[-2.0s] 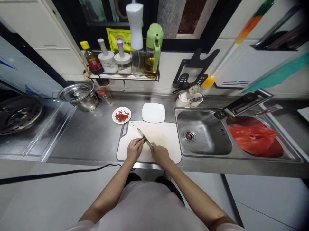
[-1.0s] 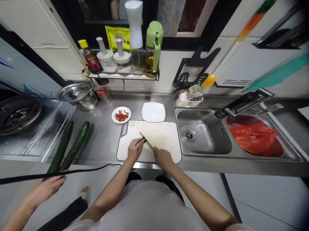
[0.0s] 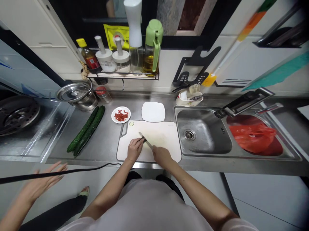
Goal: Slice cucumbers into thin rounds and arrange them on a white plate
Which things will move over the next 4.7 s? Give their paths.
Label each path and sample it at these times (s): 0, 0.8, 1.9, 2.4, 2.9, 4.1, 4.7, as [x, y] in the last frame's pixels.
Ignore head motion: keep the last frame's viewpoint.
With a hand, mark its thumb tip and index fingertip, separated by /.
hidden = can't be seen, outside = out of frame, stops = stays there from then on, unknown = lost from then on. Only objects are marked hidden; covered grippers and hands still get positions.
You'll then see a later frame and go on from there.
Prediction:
kitchen knife with black handle: [148, 143] [143, 138] [148, 144] [148, 145] [147, 143] [144, 139] [148, 144]
right hand: [155, 151]/[154, 150] [150, 144]/[149, 144] [154, 151]/[154, 151] [155, 152]/[154, 152] [153, 150]/[152, 150] [150, 146]/[149, 145] [154, 150]/[154, 150]

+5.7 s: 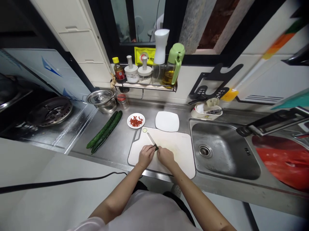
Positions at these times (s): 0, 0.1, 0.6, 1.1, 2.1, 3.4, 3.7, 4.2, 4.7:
kitchen knife with black handle: [154, 143] [154, 143] [157, 146] [163, 148] [169, 152] [173, 152] stops
thin cucumber slice: hidden hidden hidden hidden [156, 144] [147, 131] stops
left hand: [154, 150]/[157, 147] [154, 150]/[156, 147] [154, 150]/[156, 149] [153, 150]/[154, 147] [156, 144]/[155, 142] [144, 132]/[144, 130] stops
right hand: [159, 150]/[159, 150] [159, 150]/[159, 150] [162, 152]/[162, 153] [169, 154]/[168, 153] [175, 156]/[172, 149] [181, 159]/[179, 152] stops

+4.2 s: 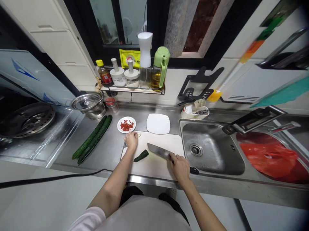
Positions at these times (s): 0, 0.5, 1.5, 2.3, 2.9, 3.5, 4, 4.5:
kitchen knife with black handle: [164, 153] [164, 154] [163, 150] [155, 150] [150, 152] [149, 152] [150, 156] [154, 161]
left hand: [136, 134]/[137, 134] [136, 134]/[137, 134] [136, 145]/[137, 143] [140, 155]/[142, 153] [145, 154]/[147, 151] stops
right hand: [172, 160]/[170, 154] [172, 160]/[170, 154] [170, 157]/[168, 153] [159, 157]/[159, 158] [156, 160]/[156, 159] [155, 161]/[155, 160] [157, 164]/[156, 163] [161, 170]/[160, 170]

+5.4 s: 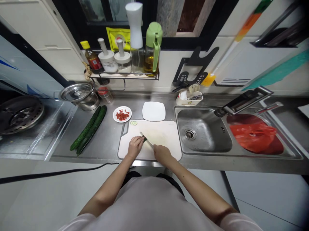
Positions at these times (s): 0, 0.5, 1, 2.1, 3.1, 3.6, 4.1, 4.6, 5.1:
kitchen knife with black handle: [149, 143] [146, 139] [144, 138] [151, 146] [143, 135] [142, 134] [143, 135] [148, 141] [152, 140]
right hand: [156, 149]/[155, 149] [153, 146]/[151, 146] [151, 144]/[149, 144] [158, 153]/[157, 153] [150, 142]/[149, 142] [147, 139]/[146, 139] [149, 142]/[149, 142] [154, 147]/[154, 148] [158, 147]/[158, 147]

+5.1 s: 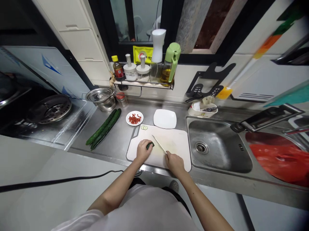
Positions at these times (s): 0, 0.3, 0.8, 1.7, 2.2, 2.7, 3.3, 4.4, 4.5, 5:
kitchen knife with black handle: [161, 147] [162, 148] [168, 151] [168, 151] [172, 150] [175, 149] [174, 149] [170, 144] [169, 144] [160, 145]
thin cucumber slice: hidden hidden [161, 145] [161, 144] [148, 134] [148, 129] stops
left hand: [151, 144]/[152, 143] [146, 139]/[147, 137] [158, 143]/[157, 140] [159, 143]/[161, 143] [146, 134]/[148, 133] [146, 128]/[147, 126] [146, 128]/[147, 125] [146, 138]/[147, 137] [147, 140]/[148, 139] [151, 145]/[153, 143]
right hand: [167, 155]/[167, 155] [169, 154]/[168, 152] [172, 154]/[169, 147] [173, 154]/[170, 148] [179, 156]/[178, 149] [182, 157]/[180, 150] [181, 156]/[180, 150] [177, 151]/[175, 147] [174, 150]/[173, 148] [164, 151]/[165, 152]

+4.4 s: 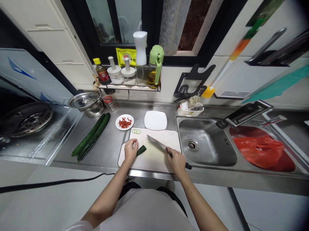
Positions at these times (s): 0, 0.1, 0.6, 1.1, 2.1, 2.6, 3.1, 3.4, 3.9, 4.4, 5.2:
kitchen knife with black handle: [161, 146] [160, 146] [151, 148] [150, 149] [148, 149] [152, 156] [151, 154] [150, 153] [148, 151] [145, 147] [143, 144]
left hand: [137, 142]/[138, 141] [138, 144]/[139, 143] [143, 149]/[144, 147] stops
right hand: [168, 152]/[167, 148] [165, 152]/[164, 149] [156, 154]/[156, 155] [154, 155]/[155, 155] [154, 157]/[154, 157] [159, 164]/[158, 163] [158, 161]/[157, 162] [157, 160]/[156, 160] [155, 157]/[154, 157] [152, 154]/[151, 154] [148, 150]/[147, 150]

